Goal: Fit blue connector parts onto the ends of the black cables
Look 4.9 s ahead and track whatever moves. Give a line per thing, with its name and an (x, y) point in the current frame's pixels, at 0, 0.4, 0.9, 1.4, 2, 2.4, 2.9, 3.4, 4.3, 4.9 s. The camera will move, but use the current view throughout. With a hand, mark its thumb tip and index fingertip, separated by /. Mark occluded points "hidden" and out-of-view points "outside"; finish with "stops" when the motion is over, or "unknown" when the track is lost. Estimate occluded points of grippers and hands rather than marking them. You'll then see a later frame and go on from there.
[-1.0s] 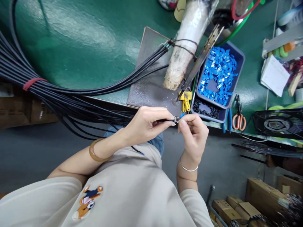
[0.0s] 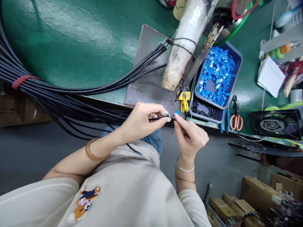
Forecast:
black cable: (153, 119) (153, 117) (153, 113) (155, 107) (156, 106) (158, 103) (156, 106) (157, 106) (157, 106) (154, 112)
blue connector: (178, 113) (177, 114) (177, 112) (176, 106) (175, 103) (178, 100) (175, 104) (175, 104) (176, 104) (177, 111)
thin metal pick: hidden hidden (192, 116) (177, 113) (175, 110) (177, 108) (176, 109) (176, 109) (177, 109) hidden
left hand: (169, 120)/(165, 123) (170, 119)/(169, 121) (170, 114)/(169, 117) (171, 108)/(169, 113) (172, 108)/(169, 112) (175, 105)/(171, 108) (173, 108)/(170, 111) (171, 105)/(172, 109) (170, 107)/(169, 110) (171, 115)/(168, 116)
right hand: (175, 122)/(174, 115) (173, 120)/(173, 117) (204, 124)/(214, 119) (176, 118)/(177, 118) (177, 116)/(177, 117) (179, 114)/(178, 115) (177, 114)/(177, 116) (176, 114)/(177, 115) (177, 114)/(177, 117) (177, 117)/(176, 114)

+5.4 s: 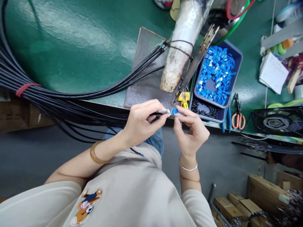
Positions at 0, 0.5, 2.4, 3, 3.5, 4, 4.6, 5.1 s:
blue connector: (174, 112) (175, 104) hidden hidden hidden hidden hidden hidden
black cable: (151, 72) (151, 72) (143, 99) (146, 118) (153, 114) (172, 129) (161, 115) (164, 115)
thin metal pick: hidden hidden (227, 103) (218, 104) (212, 104) hidden hidden hidden
small black plastic clip: hidden hidden hidden hidden (217, 108) (183, 118) (175, 114) (173, 114)
left hand: (167, 115)/(164, 119) (167, 107)/(165, 115) (154, 98)/(152, 99) (166, 119)/(162, 118) (168, 115)/(163, 116) (168, 130)/(166, 133) (168, 116)/(162, 112) (174, 119)/(165, 116)
right hand: (175, 120)/(176, 120) (176, 115)/(176, 116) (245, 133)/(228, 127) (203, 111)/(204, 112) (221, 110)/(219, 111) (184, 118)/(185, 118) (176, 116)/(177, 116) (176, 115)/(176, 115)

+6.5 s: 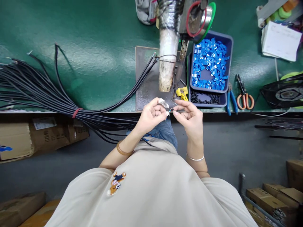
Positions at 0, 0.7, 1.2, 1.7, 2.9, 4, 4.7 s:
black cable: (164, 112) (162, 113) (161, 118) hidden (159, 110) (164, 106) (165, 101)
blue connector: hidden hidden hidden hidden (214, 75) (173, 103) (175, 99)
thin metal pick: (173, 109) (178, 105) (193, 87) (207, 70) (197, 68) (176, 108) (177, 104)
left hand: (171, 114)/(165, 108) (169, 111)/(162, 108) (170, 118)/(167, 114) (163, 132)/(168, 138) (170, 108)/(165, 110) (177, 107)/(173, 110) (176, 102)/(172, 104)
right hand: (173, 112)/(175, 101) (170, 114)/(168, 108) (172, 115)/(174, 117) (218, 94)/(221, 96) (213, 79)/(222, 79) (178, 111)/(178, 112) (180, 107)/(179, 111)

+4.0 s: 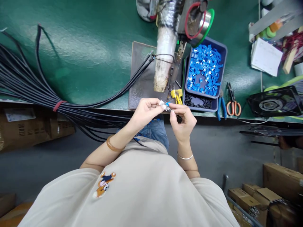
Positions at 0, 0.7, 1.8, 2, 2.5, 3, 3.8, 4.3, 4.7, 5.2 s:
black cable: (157, 107) (158, 101) (157, 100) (158, 100) (156, 102) (158, 100) (157, 105) (154, 106) stops
left hand: (170, 109)/(166, 111) (170, 104)/(166, 105) (169, 103)/(165, 105) (169, 104)/(164, 106) (169, 105)/(163, 109) (169, 103)/(165, 104) (167, 109)/(164, 111) stops
right hand: (172, 112)/(171, 113) (173, 109)/(173, 113) (172, 108)/(171, 111) (172, 109)/(172, 113) (172, 109)/(171, 110) (172, 108)/(171, 110) (172, 108)/(171, 109) (174, 112)/(174, 113) (168, 116)/(165, 116) (171, 110)/(169, 111)

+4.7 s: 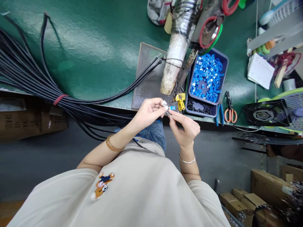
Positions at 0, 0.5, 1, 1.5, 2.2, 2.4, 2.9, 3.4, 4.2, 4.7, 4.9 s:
black cable: (158, 107) (159, 108) (158, 109) (160, 109) (160, 106) (159, 106) (162, 105) (163, 103) (163, 103) (161, 105) (160, 108)
left hand: (172, 110)/(166, 112) (172, 111)/(167, 113) (170, 111)/(168, 112) (170, 109)/(170, 111) (168, 106)/(171, 107) (169, 107)/(170, 108) (171, 109)/(168, 109) (170, 105)/(171, 105) (171, 106)/(171, 105) (171, 108)/(169, 108) (170, 108)/(170, 107)
right hand: (171, 118)/(169, 118) (174, 113)/(173, 114) (174, 113)/(173, 115) (176, 112)/(175, 115) (175, 110)/(175, 112) (174, 111)/(175, 114) (174, 112)/(173, 112) (175, 111)/(174, 111) (175, 110)/(174, 113) (174, 112)/(173, 114) (175, 110)/(173, 111)

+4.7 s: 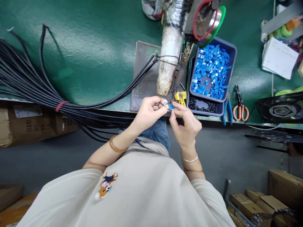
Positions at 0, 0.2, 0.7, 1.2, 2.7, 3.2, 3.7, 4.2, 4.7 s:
black cable: (159, 106) (158, 109) (158, 110) (157, 113) (151, 119) (153, 119) (152, 118) (153, 117) (157, 110)
blue connector: (171, 107) (171, 106) (171, 107) (173, 110) (170, 116) (171, 115) (172, 113) (171, 112) (172, 107)
thin metal pick: hidden hidden hidden hidden hidden (182, 114) (182, 114) (178, 112) (174, 111)
left hand: (170, 109)/(167, 109) (169, 108)/(168, 108) (168, 108)/(167, 110) (170, 112)/(169, 115) (163, 119)/(162, 121) (163, 118)/(163, 121) (164, 117)/(160, 119) (167, 117)/(169, 115) (169, 109)/(170, 111)
right hand: (173, 113)/(172, 115) (174, 111)/(172, 112) (173, 113)/(170, 115) (175, 115)/(174, 117) (171, 113)/(174, 115) (170, 121)/(166, 113) (171, 120)/(167, 114) (184, 120)/(185, 116) (174, 114)/(175, 117)

